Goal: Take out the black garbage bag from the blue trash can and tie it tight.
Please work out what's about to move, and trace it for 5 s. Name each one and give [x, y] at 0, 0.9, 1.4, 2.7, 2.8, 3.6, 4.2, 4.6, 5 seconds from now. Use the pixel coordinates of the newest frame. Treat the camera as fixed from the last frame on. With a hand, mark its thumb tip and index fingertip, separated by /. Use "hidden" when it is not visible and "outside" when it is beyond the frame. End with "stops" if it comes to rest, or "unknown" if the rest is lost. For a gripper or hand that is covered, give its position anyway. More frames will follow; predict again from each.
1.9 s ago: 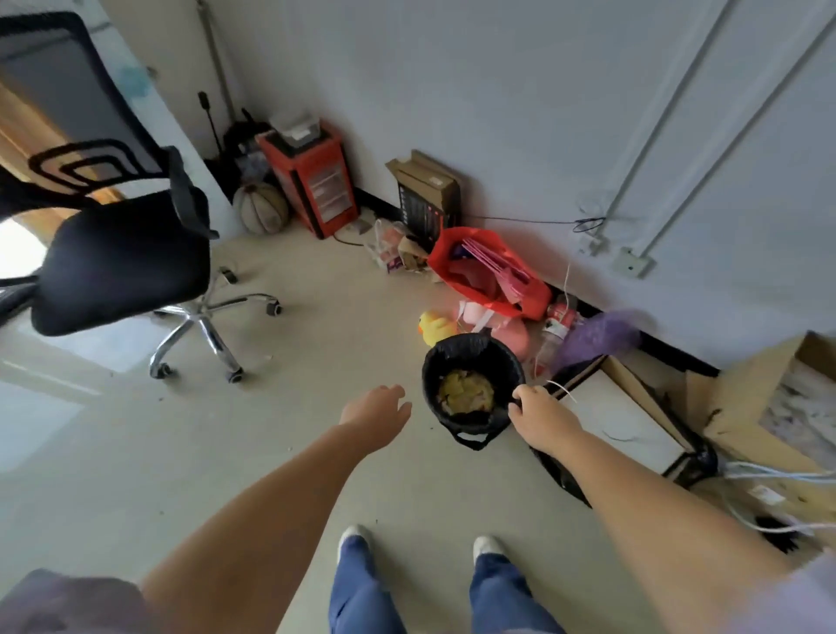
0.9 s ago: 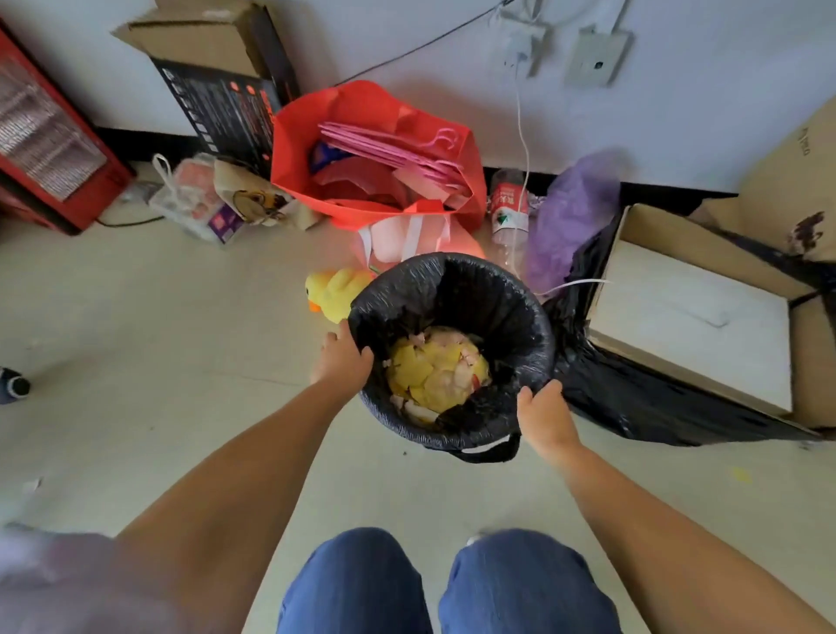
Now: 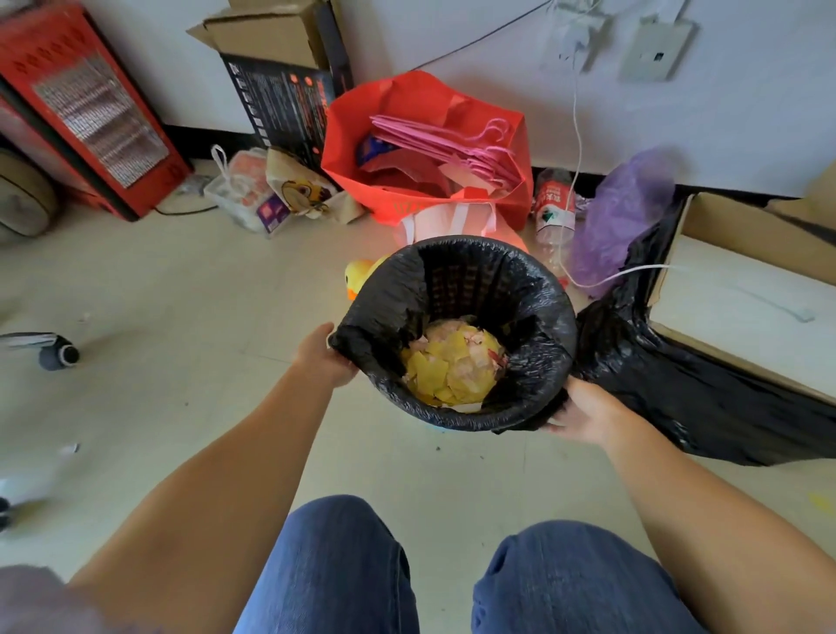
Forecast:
black garbage bag with yellow scraps: [455, 336] [477, 345] [488, 351] [505, 334] [475, 339] [474, 363] [472, 361] [480, 332] [509, 287]
left hand: [342, 323]/[356, 326] [363, 293]/[378, 277] [383, 261]/[392, 261] [331, 207]/[335, 195] [321, 209]/[327, 197] [466, 250]/[499, 228] [450, 253]/[455, 256] [483, 235]/[480, 202] [502, 95]/[513, 115]
right hand: [545, 376]/[536, 382] [569, 314]/[566, 312] [572, 296]/[567, 301] [662, 268]/[679, 275] [655, 244]/[662, 251] [489, 239]/[491, 271] [495, 249]/[494, 273] [490, 179]/[494, 196] [576, 11]/[583, 50]

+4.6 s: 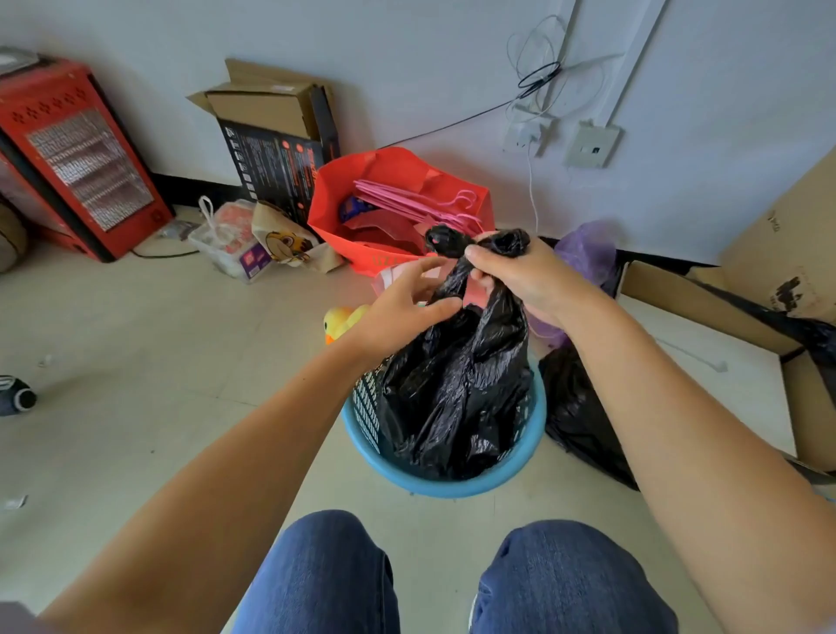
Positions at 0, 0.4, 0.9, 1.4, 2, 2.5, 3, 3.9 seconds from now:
black garbage bag with yellow scraps: [456, 379] [480, 343] [745, 401] [642, 559] [683, 604] [692, 603] [694, 617] [615, 581]
left hand: [458, 297]/[455, 270] [474, 197]/[483, 213] [802, 125]/[823, 156] [594, 437]/[599, 439] [704, 461]/[696, 442] [693, 486]/[683, 479] [683, 517]/[689, 519] [515, 464]/[522, 469]
right hand: [464, 253]/[468, 268] [527, 151]/[532, 180] outside [699, 467]/[681, 487] [652, 516]/[645, 483] [725, 471]/[712, 516] [722, 533]/[724, 547] [764, 570]/[736, 586]

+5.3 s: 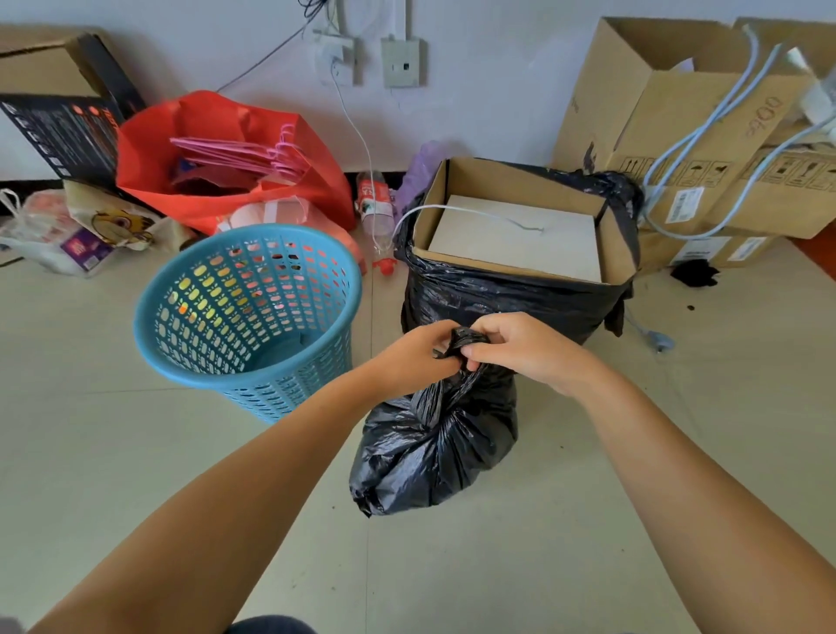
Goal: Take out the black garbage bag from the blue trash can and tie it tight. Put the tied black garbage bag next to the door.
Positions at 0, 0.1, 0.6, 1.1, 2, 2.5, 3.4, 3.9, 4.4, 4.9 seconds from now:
black garbage bag with yellow scraps: [436, 434] [434, 433] [458, 354] hidden hidden hidden hidden hidden hidden hidden
left hand: [455, 359]/[467, 349] [451, 346]/[447, 352] [453, 260]/[449, 264] unknown
right hand: [459, 351]/[458, 360] [469, 345]/[471, 355] [513, 246]/[511, 263] unknown

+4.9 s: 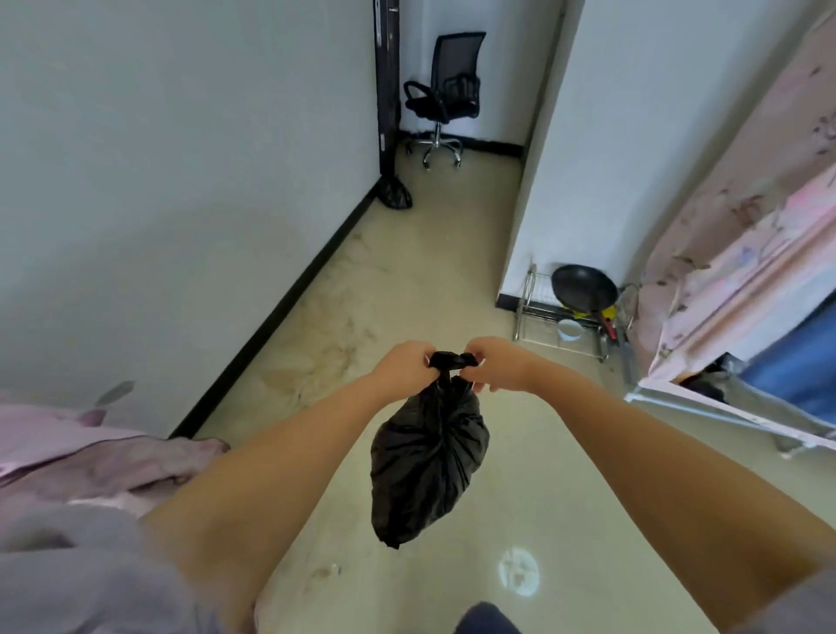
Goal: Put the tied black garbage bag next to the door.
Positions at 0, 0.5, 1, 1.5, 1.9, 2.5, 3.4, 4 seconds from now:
black garbage bag with yellow scraps: [427, 455] [438, 304] [427, 232] [430, 187] [421, 172] [386, 188] [376, 219] [376, 221]
left hand: [435, 364]/[432, 370] [426, 207]/[424, 214] [426, 143]/[426, 148] [425, 111]/[425, 116] [411, 101]/[411, 106] [370, 127]/[368, 129] [349, 160]/[350, 149] [360, 149]/[356, 142]
right hand: [465, 371]/[466, 369] [441, 205]/[441, 205] [436, 143]/[436, 145] [428, 109]/[431, 104] [413, 97]/[416, 98] [385, 131]/[384, 134] [384, 176]/[384, 176] [383, 147]/[383, 147]

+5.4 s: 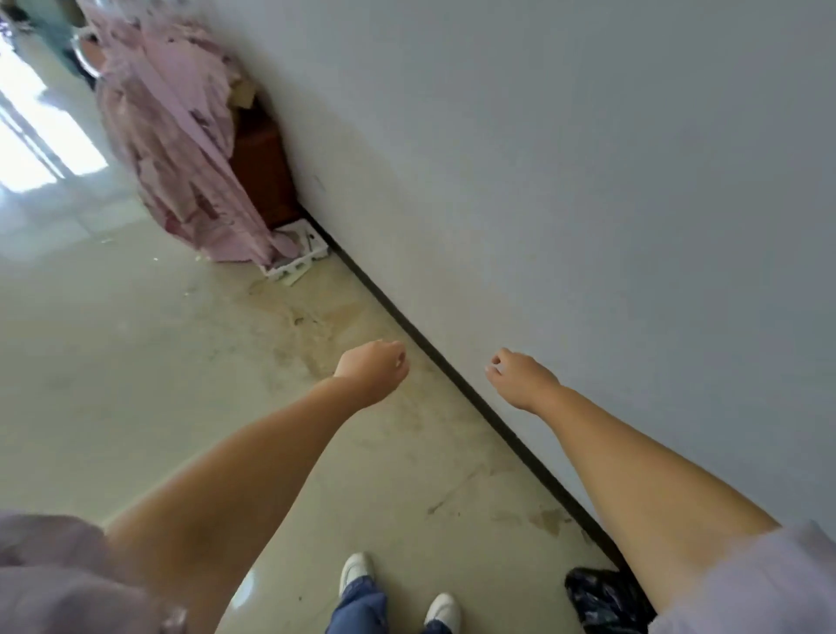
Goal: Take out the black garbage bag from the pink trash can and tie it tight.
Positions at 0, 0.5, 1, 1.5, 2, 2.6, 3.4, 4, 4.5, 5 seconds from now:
left hand: [407, 355]/[398, 362] [117, 344]/[122, 361] outside outside outside outside outside outside outside outside
right hand: [491, 363]/[498, 369] [210, 312]/[228, 310] [79, 232]/[100, 234] outside/[16, 140] outside outside outside outside outside outside

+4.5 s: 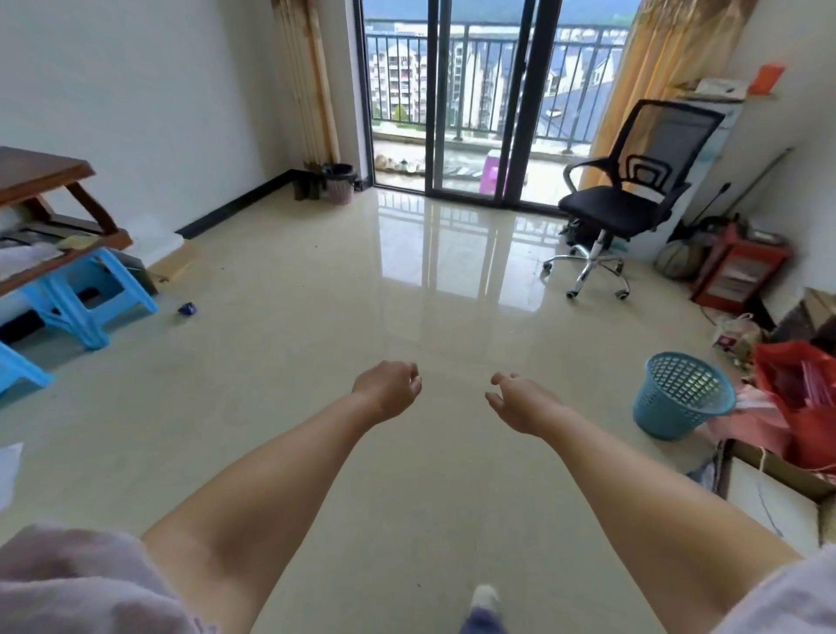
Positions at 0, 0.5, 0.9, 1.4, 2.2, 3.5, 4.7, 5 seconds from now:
left hand: [417, 374]/[414, 380] [412, 238]/[411, 246] [387, 187]/[386, 194] [372, 146]/[372, 153] [346, 109]/[345, 114] [326, 147]/[328, 147] [322, 172]/[325, 174] [324, 174]/[329, 177]
right hand: [488, 390]/[494, 379] [467, 244]/[472, 245] [428, 188]/[432, 190] [406, 150]/[409, 153] [370, 115]/[373, 119] [351, 146]/[354, 150] [353, 172]/[351, 183] [352, 176]/[354, 184]

